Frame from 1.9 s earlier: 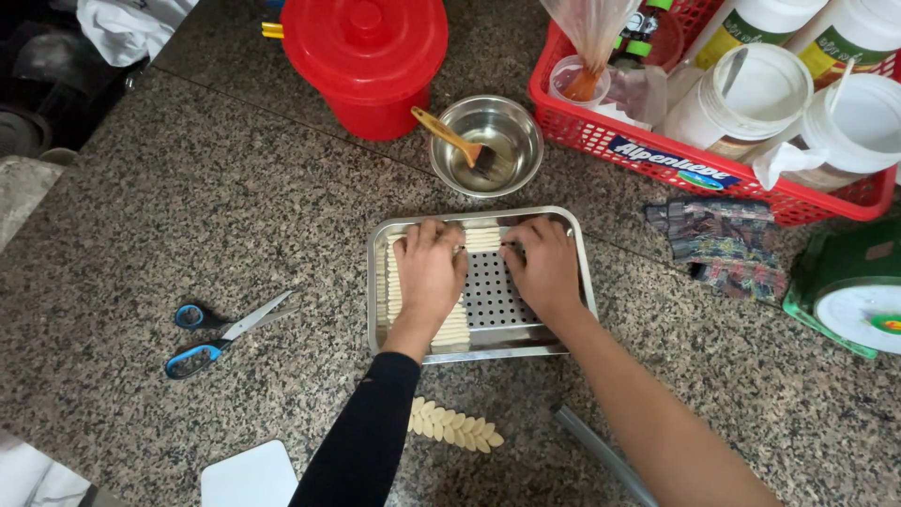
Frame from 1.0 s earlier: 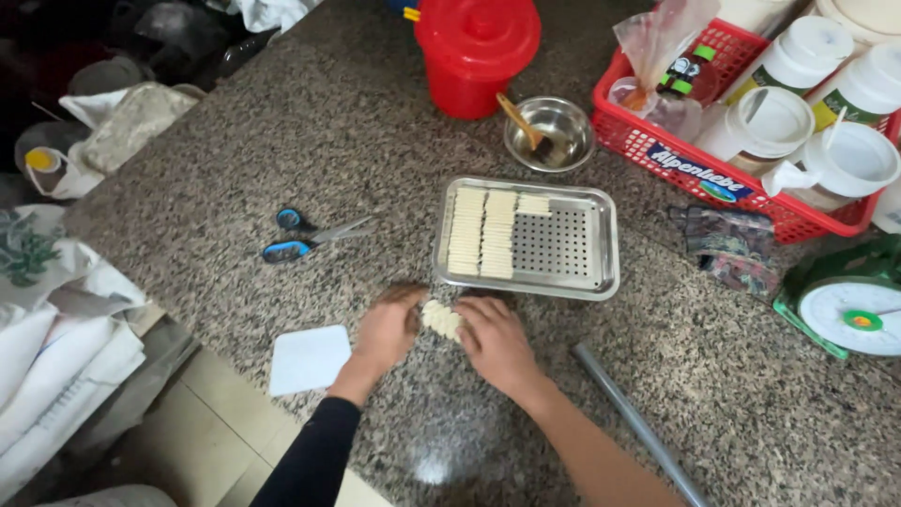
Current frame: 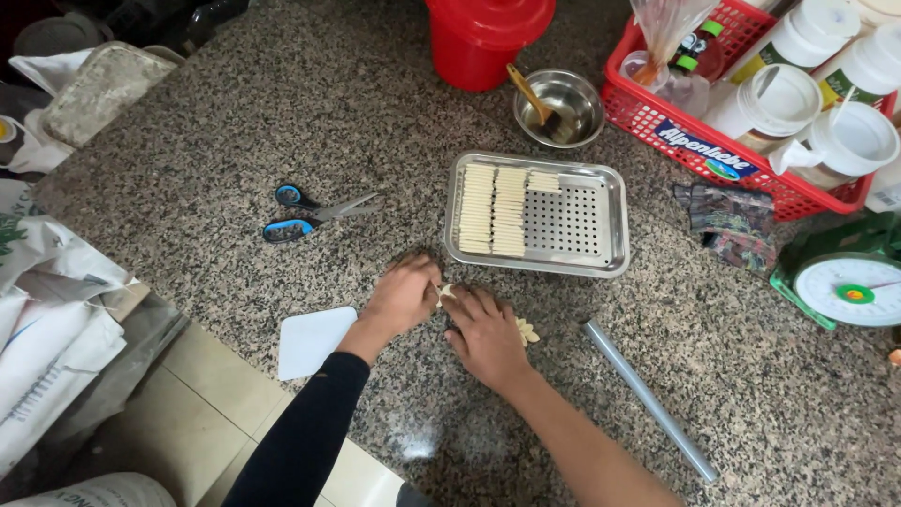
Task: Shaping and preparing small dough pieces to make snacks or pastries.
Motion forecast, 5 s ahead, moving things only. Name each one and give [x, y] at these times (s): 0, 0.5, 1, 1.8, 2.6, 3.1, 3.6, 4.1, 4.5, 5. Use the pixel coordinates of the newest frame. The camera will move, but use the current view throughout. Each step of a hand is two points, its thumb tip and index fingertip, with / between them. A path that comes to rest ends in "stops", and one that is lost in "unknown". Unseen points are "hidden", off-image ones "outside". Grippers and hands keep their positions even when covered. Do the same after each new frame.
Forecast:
grey rolling pin: [650, 401] [650, 401] [650, 401] [650, 401] [650, 401] [624, 392] [582, 460] [573, 451] [576, 441] [576, 427]
small dough piece: hidden [440, 301] [446, 343] [561, 436] [580, 457] stops
left hand: [425, 295]/[432, 289] [427, 302]/[432, 299] [440, 351]/[452, 339] [556, 439]/[553, 409] [581, 494]/[570, 449] [600, 502]/[588, 454] [569, 487]/[567, 445] [567, 445]/[545, 397] [565, 421]/[555, 375] [555, 456]/[550, 418]
right hand: [449, 335]/[446, 299] [447, 333]/[448, 296] [467, 331]/[469, 310] [590, 436]/[584, 415] [599, 487]/[595, 444] [648, 435]/[654, 418] [613, 477]/[604, 455] [596, 436]/[598, 398] [593, 414]/[594, 370] [599, 445]/[599, 413]

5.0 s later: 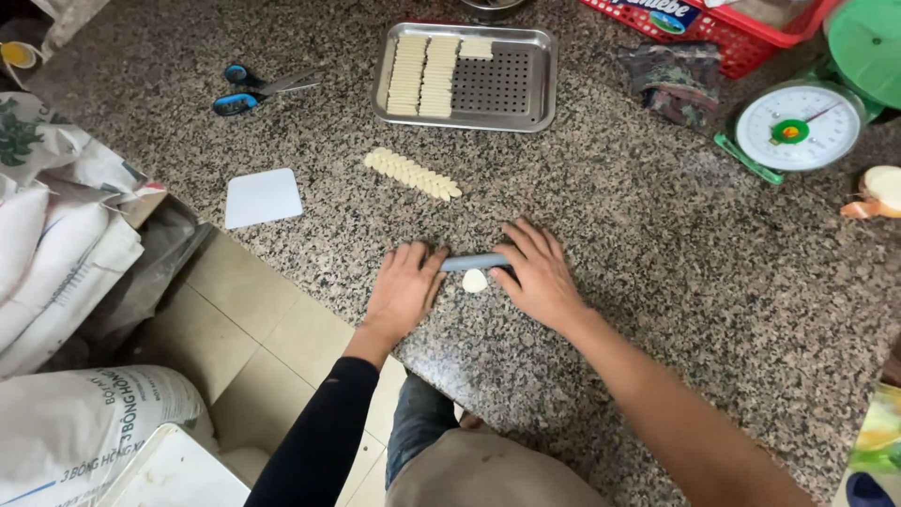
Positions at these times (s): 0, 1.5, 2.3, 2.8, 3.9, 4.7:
grey rolling pin: [474, 262] [558, 252] stops
left hand: [443, 277]/[444, 248] [449, 304]/[444, 267] [469, 292]/[470, 261] [471, 298]/[468, 267] [470, 308]/[467, 276] [473, 320]/[468, 285]
right hand: [493, 275]/[500, 252] [569, 281]/[579, 269] [489, 294]/[489, 271] [484, 297]/[482, 268] [484, 309]/[484, 280] [481, 319]/[482, 286]

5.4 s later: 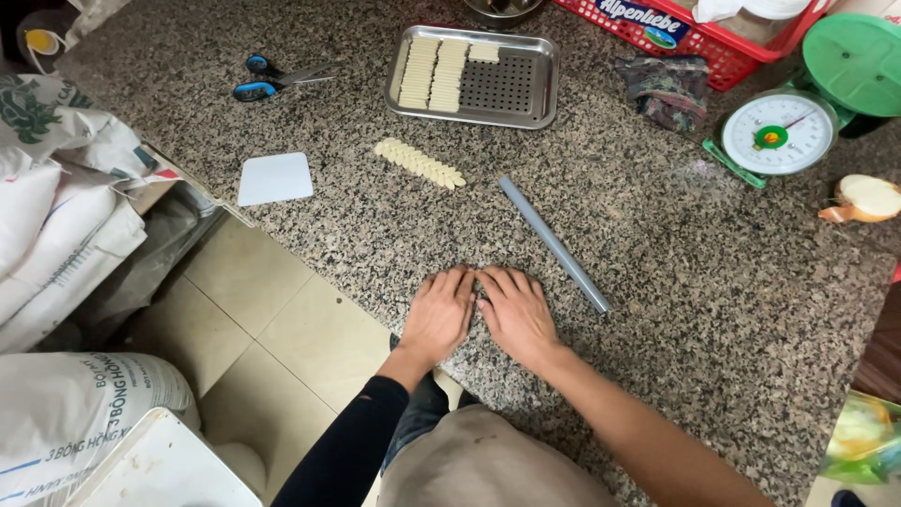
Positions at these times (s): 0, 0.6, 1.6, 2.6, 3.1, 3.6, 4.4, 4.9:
small dough piece: [474, 273] [480, 280] [485, 273] [486, 270] [486, 270] [488, 272] [480, 280] [483, 292]
left hand: [471, 302]/[467, 274] [465, 286]/[466, 267] [476, 296]/[476, 260] [483, 288]/[476, 255] [474, 288]/[469, 254] [485, 289]/[479, 257] [463, 307]/[459, 271] [465, 314]/[468, 282]
right hand: [482, 303]/[484, 274] [486, 286]/[485, 266] [493, 297]/[493, 262] [493, 291]/[494, 257] [493, 290]/[500, 255] [493, 293]/[496, 257] [495, 311]/[499, 274] [499, 318]/[499, 287]

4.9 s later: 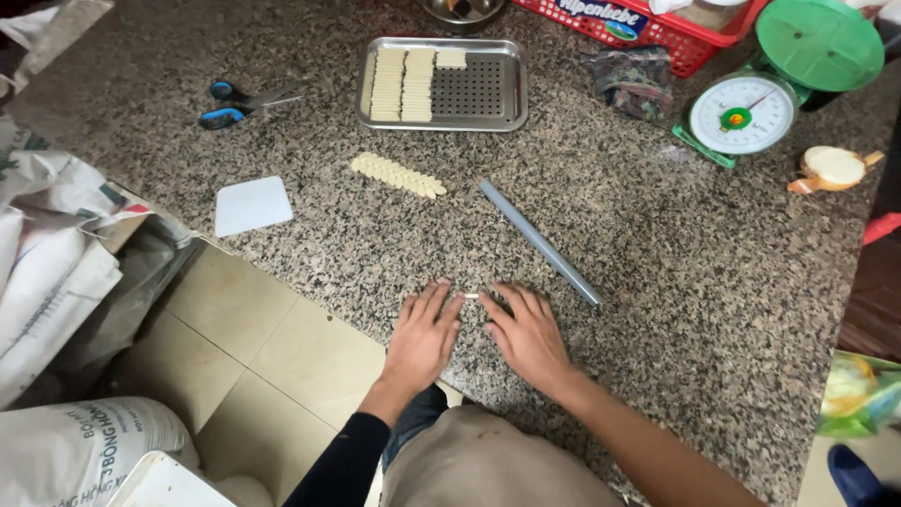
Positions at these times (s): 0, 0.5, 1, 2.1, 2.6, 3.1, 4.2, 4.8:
small dough piece: [472, 296] [471, 292] [447, 211] [443, 60] [441, 59] [451, 64] stops
small dough piece: hidden hidden hidden hidden hidden hidden [345, 157] [351, 195]
left hand: [455, 319]/[456, 287] [453, 295]/[453, 288] [425, 213]/[424, 206] [421, 49]/[423, 46] [421, 50]/[422, 43] [357, 80]/[359, 75] [335, 160]/[342, 139] [332, 188]/[326, 141]
right hand: [490, 319]/[487, 289] [484, 296]/[488, 290] [459, 202]/[464, 195] [454, 41]/[457, 39] [452, 41]/[455, 36] [450, 53]/[450, 46] [363, 180]/[356, 145] [350, 184]/[349, 177]

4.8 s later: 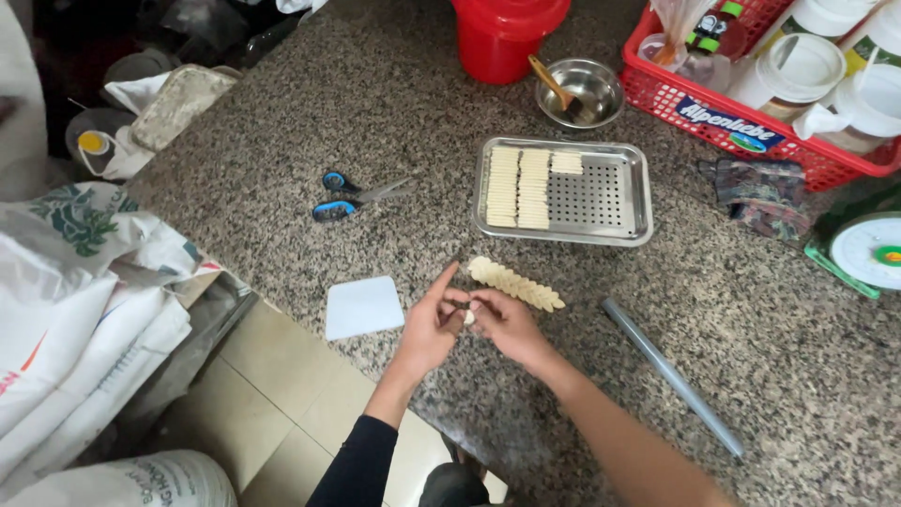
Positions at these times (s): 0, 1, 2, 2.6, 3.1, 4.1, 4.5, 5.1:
grey rolling pin: [673, 377] [673, 377] [651, 370] [625, 412] [638, 389] [681, 427] [732, 468] [807, 459]
small dough piece: [469, 317] hidden [597, 393] stops
left hand: [459, 317]/[455, 266] [596, 403]/[598, 395] [618, 436]/[603, 400] [592, 402]/[566, 359] [581, 356]/[571, 315] [579, 371]/[564, 336] [584, 402]/[572, 359] [580, 428]/[571, 383]
right hand: [472, 309]/[467, 297] [621, 438]/[613, 402] [662, 396]/[666, 379] [625, 395]/[624, 363] [617, 355]/[614, 318] [616, 361]/[619, 339] [627, 396]/[627, 360] [696, 396]/[706, 384]

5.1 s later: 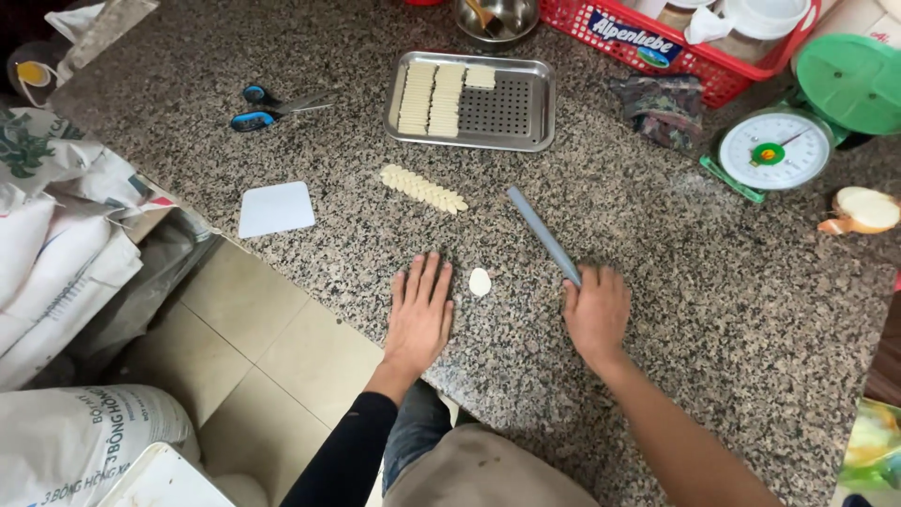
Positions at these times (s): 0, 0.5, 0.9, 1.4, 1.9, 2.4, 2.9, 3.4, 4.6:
grey rolling pin: [558, 253] [578, 241] stops
left hand: [450, 301]/[444, 262] [467, 316]/[471, 284] [477, 293]/[476, 266] [477, 298]/[474, 270] [475, 302]/[472, 273] [477, 303]/[470, 277] [477, 311]/[472, 281] [479, 314]/[473, 284] [484, 325]/[474, 294]
right hand: [567, 281]/[579, 271] [487, 314]/[486, 285] [498, 286]/[496, 268] [490, 302]/[487, 276] [488, 305]/[485, 276] [486, 308]/[487, 280] [486, 313]/[487, 284] [490, 316]/[487, 286] [490, 328]/[489, 296]

